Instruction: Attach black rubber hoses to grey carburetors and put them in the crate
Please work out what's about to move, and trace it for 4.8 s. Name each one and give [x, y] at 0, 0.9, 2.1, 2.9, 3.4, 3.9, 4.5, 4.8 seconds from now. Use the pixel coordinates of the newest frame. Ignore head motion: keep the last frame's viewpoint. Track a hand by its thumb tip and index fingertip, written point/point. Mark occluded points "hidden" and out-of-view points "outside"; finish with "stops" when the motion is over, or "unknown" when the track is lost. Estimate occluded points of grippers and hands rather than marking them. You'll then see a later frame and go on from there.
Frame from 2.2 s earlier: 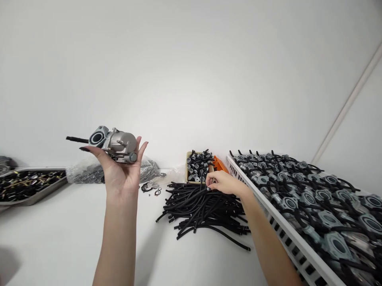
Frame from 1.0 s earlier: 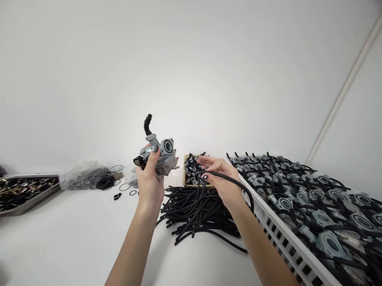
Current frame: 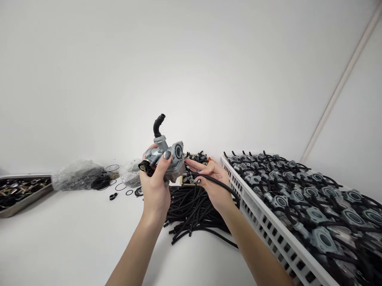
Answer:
grey carburetor: [166, 160] [166, 161] [183, 168] [185, 169] [170, 164] [169, 169] [164, 169] [168, 169]
black rubber hose: [220, 184] [216, 187] [207, 154] [201, 160] [217, 152] [195, 178] [192, 180] [202, 178]
left hand: [167, 152]/[162, 148] [173, 152]/[160, 147] [165, 150]/[178, 148] [168, 150]/[179, 149] [153, 153]/[160, 147] [154, 161]/[156, 152] [148, 160]/[156, 149] [145, 157]/[156, 149]
right hand: [194, 175]/[203, 177] [190, 180]/[199, 179] [203, 165]/[210, 153] [200, 166]/[204, 152] [200, 172]/[200, 173] [198, 179]/[193, 185] [197, 180]/[190, 183] [204, 172]/[202, 176]

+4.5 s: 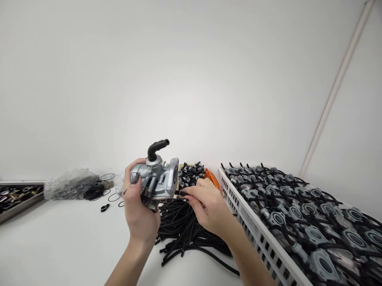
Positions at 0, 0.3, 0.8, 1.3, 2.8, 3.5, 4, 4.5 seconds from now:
grey carburetor: [155, 181] [159, 181] [175, 187] [176, 182] [180, 188] [193, 203] [196, 196] [167, 176]
black rubber hose: [184, 193] [193, 191] [221, 177] [225, 165] [195, 168] [181, 176] [179, 185] [185, 193]
left hand: [140, 172]/[149, 162] [137, 169]/[150, 161] [157, 166]/[172, 164] [161, 167]/[171, 168] [157, 167]/[178, 172] unknown
right hand: [188, 193]/[182, 196] [195, 185]/[193, 190] [191, 195]/[203, 191] [199, 188]/[205, 189] [194, 200]/[197, 159] [207, 235]/[202, 155] [210, 215]/[211, 150] [212, 176]/[208, 166]

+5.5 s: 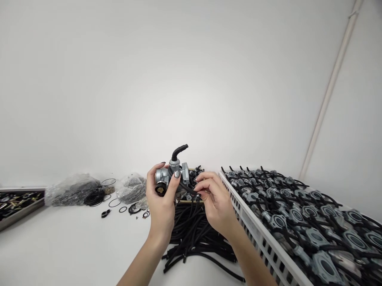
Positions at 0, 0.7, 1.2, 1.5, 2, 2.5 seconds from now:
grey carburetor: [173, 180] [181, 181] [182, 181] [185, 185] [205, 212] [205, 214]
black rubber hose: [190, 190] [198, 174] [190, 189] [191, 191] [210, 232] [210, 235]
left hand: [177, 172]/[165, 164] [183, 175]/[173, 165] [185, 175]/[177, 166] [182, 170]/[180, 167] [197, 177]/[214, 189] [197, 177]/[218, 192]
right hand: [203, 187]/[194, 193] [192, 193]/[195, 162] [193, 189]/[194, 165] [194, 187]/[194, 168] [213, 177]/[210, 171] [216, 180]/[209, 170]

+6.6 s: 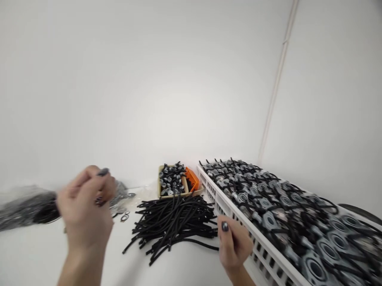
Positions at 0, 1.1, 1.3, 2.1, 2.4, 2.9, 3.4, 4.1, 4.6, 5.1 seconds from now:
metal cap with black rubber elbow: hidden hidden hidden hidden hidden hidden [120, 254] outside outside hidden
left hand: [113, 173]/[94, 195] [162, 180]/[158, 179] [164, 176]/[160, 173] [141, 269]/[126, 281] [160, 196]/[154, 195] [162, 193]/[159, 190] [111, 251]/[113, 252] [167, 183]/[162, 179] [173, 170]/[170, 165] [166, 261]/[159, 270]
right hand: [226, 223]/[224, 245] [173, 204]/[178, 213] [175, 202]/[179, 212] [176, 203]/[179, 205] stops

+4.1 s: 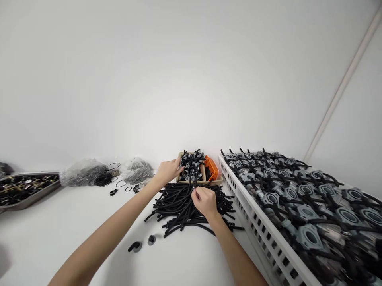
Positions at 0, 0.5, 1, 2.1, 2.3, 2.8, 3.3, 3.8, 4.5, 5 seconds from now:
metal cap with black rubber elbow: [136, 246] [136, 246] hidden [142, 241] [143, 236] [140, 236] [138, 240] [138, 240] [140, 231] [139, 230]
metal cap with black rubber elbow: hidden hidden [174, 252] [159, 231] stops
left hand: [183, 168]/[180, 164] [191, 156]/[188, 151] [175, 239]/[168, 244] [155, 240]/[156, 226] [154, 236]/[156, 226] [153, 238]/[151, 220] [135, 219]/[134, 211] [144, 225]/[142, 218] [149, 228]/[148, 219] [149, 226]/[148, 216]
right hand: [190, 189]/[194, 193] [190, 188]/[195, 193] [190, 189]/[194, 190] [190, 189]/[194, 192] [190, 189]/[194, 192] [184, 196]/[187, 195] [195, 241]/[198, 238] [198, 235]/[201, 236] [200, 235]/[201, 231] [201, 235]/[203, 225]

